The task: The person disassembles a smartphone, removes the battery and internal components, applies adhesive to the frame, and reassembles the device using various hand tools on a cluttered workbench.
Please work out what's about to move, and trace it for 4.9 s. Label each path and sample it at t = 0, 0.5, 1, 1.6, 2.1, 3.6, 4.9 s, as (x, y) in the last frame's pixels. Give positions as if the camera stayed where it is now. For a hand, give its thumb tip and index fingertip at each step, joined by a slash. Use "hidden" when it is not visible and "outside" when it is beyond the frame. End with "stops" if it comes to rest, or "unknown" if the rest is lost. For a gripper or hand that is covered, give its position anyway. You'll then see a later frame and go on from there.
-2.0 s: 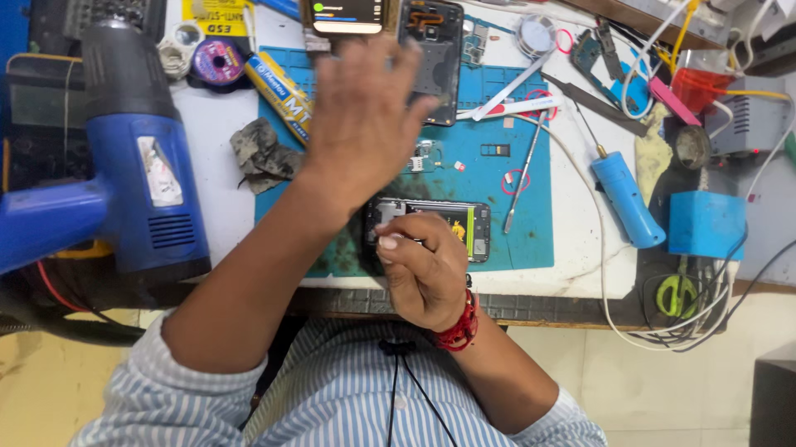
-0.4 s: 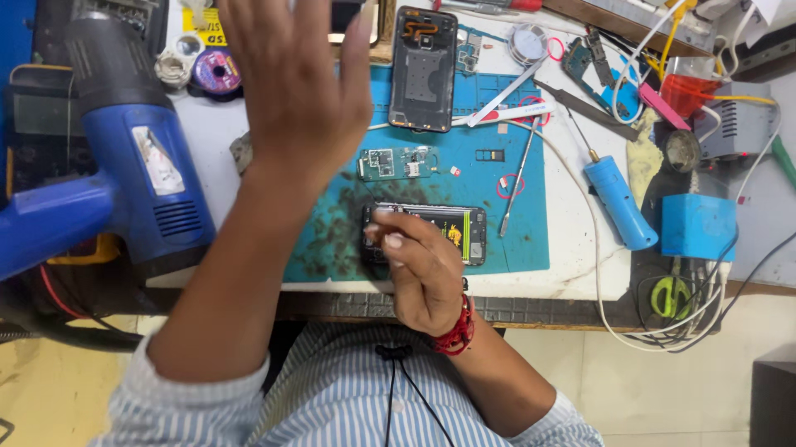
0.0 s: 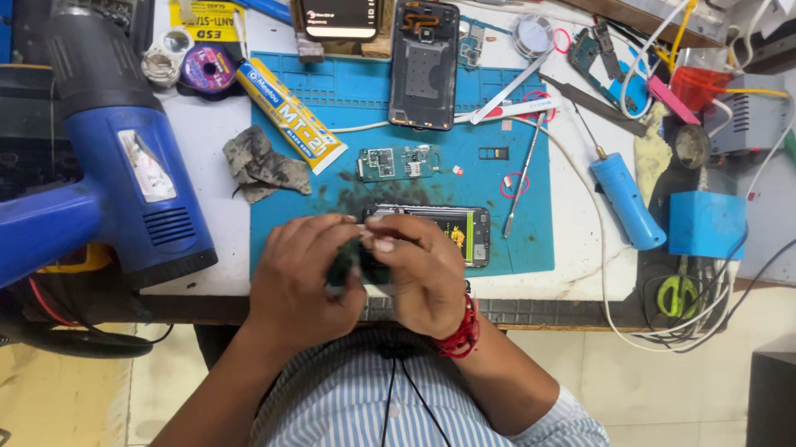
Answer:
red precision screwdriver: hidden (400, 238) (409, 214) (393, 228) hidden hidden (375, 215)
left hand: (355, 267)/(356, 223) (373, 256)/(371, 238) (348, 236)/(334, 244) (342, 212)/(325, 215) (394, 118)/(396, 84) (384, 277)/(349, 171) (382, 276)/(349, 169)
right hand: (381, 252)/(376, 241) (418, 244)/(438, 218) (420, 226)/(443, 197) (375, 240)/(391, 228) (378, 223)/(381, 204) (385, 216)/(373, 192) (388, 216)/(384, 190)

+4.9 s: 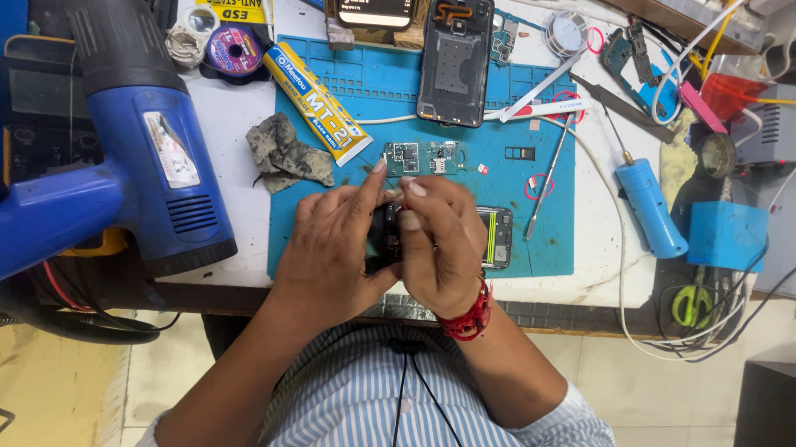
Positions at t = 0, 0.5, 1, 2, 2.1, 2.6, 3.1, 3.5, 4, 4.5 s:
red precision screwdriver: (402, 211) (409, 211) (453, 190) hidden hidden hidden hidden hidden (403, 190) (434, 181)
left hand: (401, 272)/(375, 163) (406, 274)/(377, 161) (383, 226)/(377, 214) (387, 244)/(383, 230) (387, 246)/(384, 230) (382, 249)/(382, 230) (389, 245)/(385, 229) (387, 243)/(385, 227) (389, 242)/(385, 227) (379, 225)/(377, 209)
right hand: (414, 213)/(413, 186) (422, 209)/(424, 179) (464, 199)/(492, 173) (389, 206)/(378, 188) (388, 201)/(379, 181) (394, 198)/(383, 178) (404, 189)/(399, 162) (400, 190)/(402, 162) (414, 184)/(417, 153) (456, 182)/(480, 146)

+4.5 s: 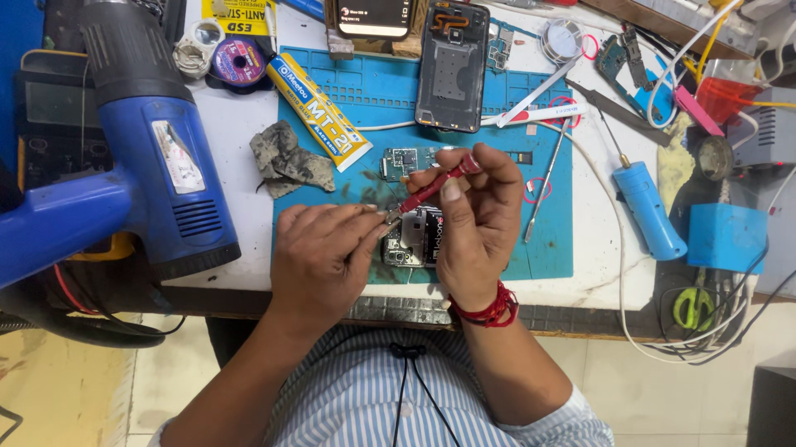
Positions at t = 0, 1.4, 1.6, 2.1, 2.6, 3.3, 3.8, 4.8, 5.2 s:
red precision screwdriver: (434, 186) (406, 189) (408, 180) (410, 189) (469, 182) (516, 222) (461, 259) (479, 238) (432, 240)
left hand: (380, 230)/(378, 214) (388, 244)/(384, 230) (389, 244)/(387, 229) (391, 243)/(387, 229) (389, 232)/(385, 215) (459, 108)/(457, 75) (407, 275)/(405, 185) (406, 273)/(400, 203) (401, 273)/(397, 203)
right hand: (455, 187)/(478, 152) (416, 190)/(405, 167) (415, 187)/(414, 160) (421, 187)/(423, 159) (489, 183)/(517, 152) (533, 213)/(544, 174) (449, 257)/(430, 226) (469, 246)/(472, 207) (442, 246)/(468, 224)

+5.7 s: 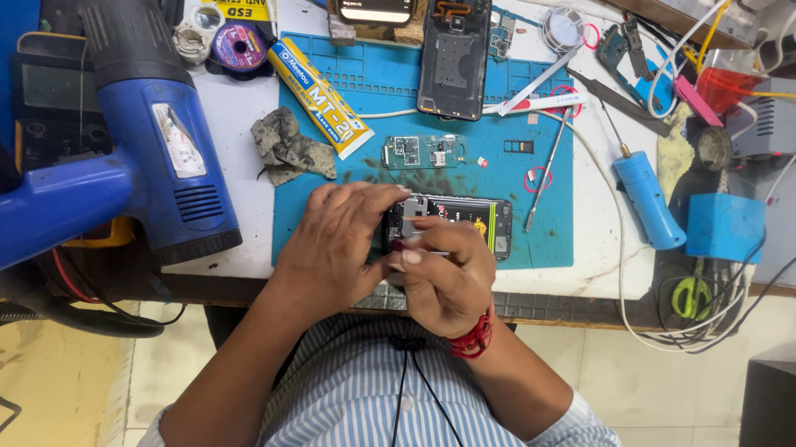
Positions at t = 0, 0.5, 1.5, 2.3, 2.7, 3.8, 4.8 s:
red precision screwdriver: (399, 246) hidden hidden (515, 203) (532, 197) (564, 222) (437, 209)
black and silver motherboard cover plate: (405, 220) (405, 220) (405, 220) (406, 225) (357, 231) hidden (308, 213)
left hand: (401, 260)/(401, 190) (396, 263)/(398, 193) (401, 261)/(399, 191) (405, 263)/(400, 190) (349, 198)/(337, 162) (445, 104)/(449, 45) (404, 248)/(403, 218)
right hand: (398, 259)/(405, 250) (401, 241)/(400, 227) (410, 240)/(408, 225) (529, 209)/(568, 185) (547, 198)/(585, 172) (554, 223)/(592, 187) (425, 223)/(435, 205)

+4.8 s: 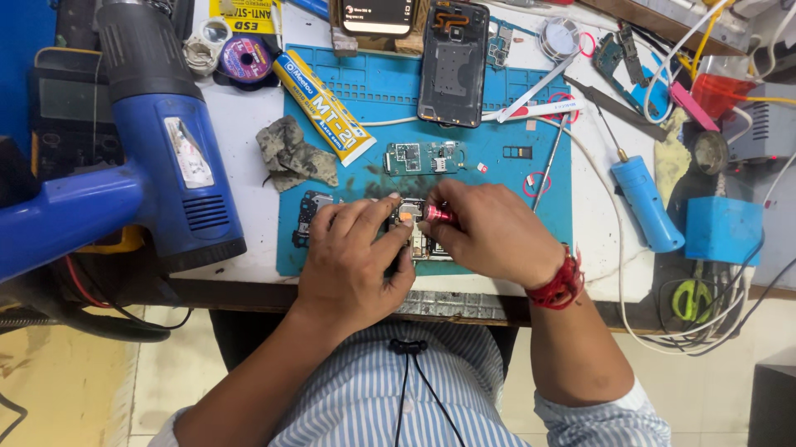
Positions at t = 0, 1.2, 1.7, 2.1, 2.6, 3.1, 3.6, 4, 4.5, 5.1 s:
opened smartphone body: (438, 232) (438, 233) (437, 233) (446, 233) (450, 234) (457, 228) (401, 229) stops
red precision screwdriver: (439, 214) (432, 215) (441, 213) (547, 196) (572, 183) stops
thin metal pry tool: (550, 164) (550, 164) (550, 164) (550, 164) (550, 164) (550, 164) (552, 176) (617, 165) (618, 170) (619, 177)
black and green phone battery: (440, 246) (440, 246) (440, 246) (440, 246) (470, 236) (490, 240) (422, 247) (425, 250) (422, 246) (412, 247)
left hand: (407, 253)/(407, 222) (408, 253)/(405, 223) (407, 252)/(405, 224) (418, 260)/(407, 216) (429, 273)/(410, 210) (441, 285)/(386, 163) (343, 192)/(440, 178) (420, 247)/(443, 181) (386, 192)/(439, 181) (339, 188)/(435, 181)
right hand: (428, 228)/(438, 210) (430, 229)/(437, 209) (439, 230)/(445, 222) (527, 198)/(529, 186) (476, 260)/(490, 209) (456, 275)/(479, 217) (552, 164)/(592, 147) (609, 160)/(631, 152) (562, 163)/(565, 162) (623, 173)/(576, 190)

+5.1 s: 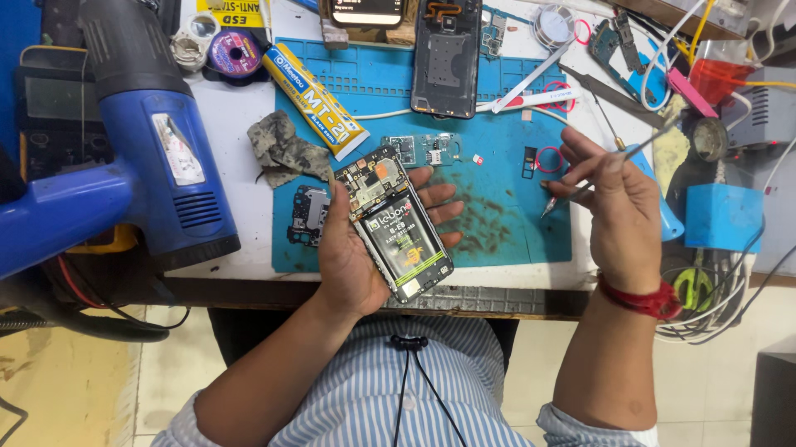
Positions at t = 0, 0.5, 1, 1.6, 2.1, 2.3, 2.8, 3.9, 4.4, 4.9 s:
thin metal pry tool: (612, 164) (557, 206) (559, 276) (500, 332) (484, 322) (480, 298) (466, 346) (432, 248) (384, 236) (392, 227)
black and green phone battery: (403, 238) (403, 233) (398, 229) (399, 229) (398, 230) (399, 229) (413, 230) (448, 183) (440, 182) (442, 176)
left hand: (330, 182)/(427, 173) (307, 188)/(416, 168) (282, 204)/(393, 166) (285, 209)/(387, 171) (290, 214)/(391, 173) (291, 213)/(397, 173) (317, 236)/(386, 179) (301, 209)/(410, 172) (309, 198)/(420, 176) (318, 191)/(418, 186)
right hand: (616, 159)/(569, 178) (558, 200)/(548, 178) (519, 249)/(518, 216) (435, 295)/(441, 272) (441, 297)/(441, 281) (441, 291)/(434, 276) (447, 305)/(434, 286) (431, 257)/(426, 240) (394, 248)/(391, 226) (403, 247)/(394, 222)

